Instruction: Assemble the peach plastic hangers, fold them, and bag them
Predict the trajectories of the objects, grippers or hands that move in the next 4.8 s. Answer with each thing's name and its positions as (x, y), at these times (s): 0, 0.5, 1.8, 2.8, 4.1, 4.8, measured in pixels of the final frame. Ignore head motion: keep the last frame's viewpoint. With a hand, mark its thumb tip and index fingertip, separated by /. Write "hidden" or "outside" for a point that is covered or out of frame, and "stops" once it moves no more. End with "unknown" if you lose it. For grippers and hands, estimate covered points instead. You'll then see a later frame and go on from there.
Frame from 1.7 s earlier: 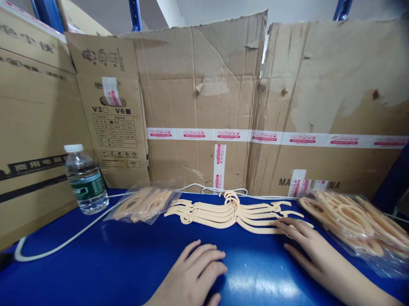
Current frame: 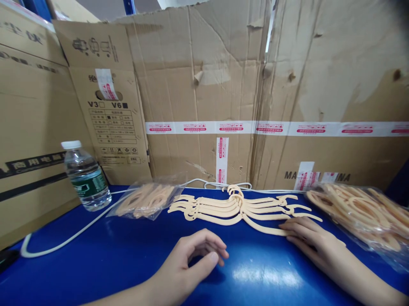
peach plastic folding hanger: (243, 215) (246, 211) (245, 217) (261, 300) (259, 284) (256, 290)
left hand: (221, 252)/(226, 254) (218, 250)/(220, 245) (215, 233)/(214, 230) (228, 252)/(222, 225) (240, 292)/(248, 261) (235, 303)/(246, 269)
right hand: (287, 235)/(279, 231) (288, 234)/(286, 233) (328, 241)/(298, 226) (291, 245)/(281, 228) outside/(263, 287) outside/(252, 268)

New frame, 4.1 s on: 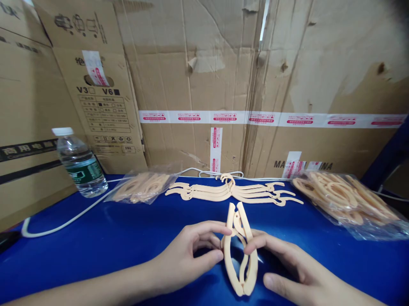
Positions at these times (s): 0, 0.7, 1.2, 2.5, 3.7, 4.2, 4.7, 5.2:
peach plastic folding hanger: (241, 249) (239, 255) (238, 253) (232, 238) stops
left hand: (225, 255)/(233, 233) (221, 265)/(231, 240) (212, 258)/(229, 251) (209, 253)/(231, 236) (207, 250)/(224, 247) stops
right hand: (260, 275)/(244, 252) (254, 277)/(237, 239) (260, 266)/(240, 253) (261, 267)/(241, 235) (261, 267)/(241, 239) stops

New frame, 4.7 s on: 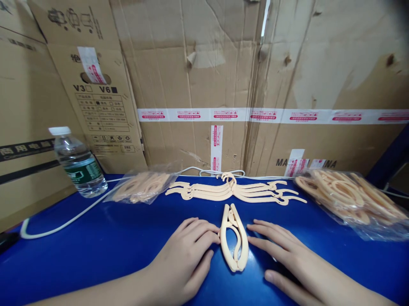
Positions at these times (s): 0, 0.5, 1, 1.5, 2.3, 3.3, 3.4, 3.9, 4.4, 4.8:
peach plastic folding hanger: (233, 195) (233, 195) (233, 195) (233, 194) (237, 192) (236, 196) (236, 196) (236, 198) (234, 192) (245, 253)
left hand: (209, 252)/(227, 250) (209, 251)/(227, 250) (208, 251)/(224, 247) (207, 250)/(222, 245) (204, 245)/(217, 239) (205, 224)/(205, 200) (204, 220)/(207, 204) (206, 216)/(207, 204) (205, 214)/(205, 200) (209, 221)/(208, 210)
right hand: (263, 270)/(244, 242) (264, 272)/(244, 241) (273, 232)/(258, 210) (279, 212)/(268, 203) (276, 211)/(280, 218) (283, 222)/(276, 221) (284, 223)/(274, 220) (318, 220)/(284, 211) (285, 213)/(276, 199) (284, 212)/(274, 204)

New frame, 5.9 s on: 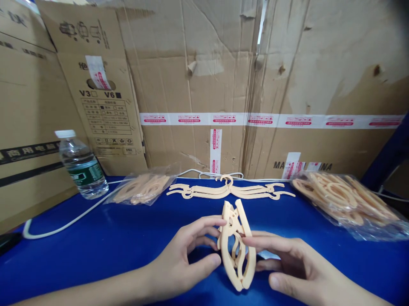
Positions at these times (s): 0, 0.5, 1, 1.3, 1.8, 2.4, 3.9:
peach plastic folding hanger: (230, 234) (230, 234) (232, 237) (228, 234) (224, 230) stops
peach plastic folding hanger: (238, 246) (240, 252) (260, 230) (256, 237) (253, 236) (251, 234) (249, 228)
left hand: (222, 256)/(229, 223) (214, 266)/(232, 231) (210, 260)/(224, 238) (220, 289)/(238, 272) (222, 289)/(239, 258) (220, 285)/(234, 270) (218, 276)/(237, 264)
right hand: (269, 278)/(247, 242) (269, 267)/(249, 250) (269, 235)/(256, 222) (270, 253)/(253, 226) (266, 267)/(243, 234) (271, 266)/(240, 248) (270, 267)/(241, 245)

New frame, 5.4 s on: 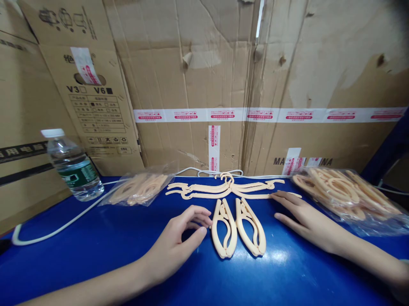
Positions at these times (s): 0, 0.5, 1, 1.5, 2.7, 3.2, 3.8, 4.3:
peach plastic folding hanger: (231, 191) (232, 191) (232, 192) (236, 193) (246, 179) (244, 180) (232, 196) (230, 196)
left hand: (207, 226)/(212, 218) (206, 229)/(215, 227) (207, 230)/(217, 228) (207, 232)/(216, 228) (194, 211)/(192, 196) (198, 213)/(188, 193) (205, 223)/(199, 196) (202, 214)/(199, 207)
right hand: (274, 213)/(269, 196) (274, 214)/(268, 194) (276, 212)/(267, 193) (278, 206)/(269, 203) (282, 203)/(276, 201) (283, 208)/(276, 207) (282, 214)/(273, 213) (295, 220)/(271, 212)

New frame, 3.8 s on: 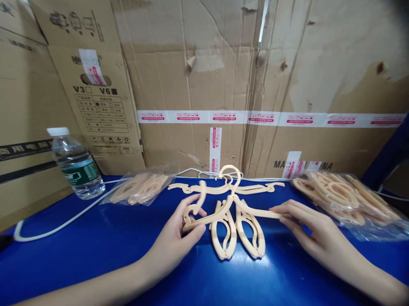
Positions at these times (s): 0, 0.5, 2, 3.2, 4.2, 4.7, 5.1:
peach plastic folding hanger: (233, 197) (230, 198) (238, 251) (243, 253) (245, 247) (251, 245) (277, 230)
left hand: (205, 223)/(200, 197) (202, 215)/(199, 208) (208, 225)/(204, 211) (219, 263)/(226, 245) (219, 279)/(235, 234) (220, 301)/(231, 226) (217, 293)/(239, 239)
right hand: (282, 217)/(273, 215) (295, 222)/(270, 215) (282, 213)/(273, 200) (278, 281)/(256, 241) (278, 281)/(255, 243) (281, 262)/(255, 229) (277, 230)/(267, 217)

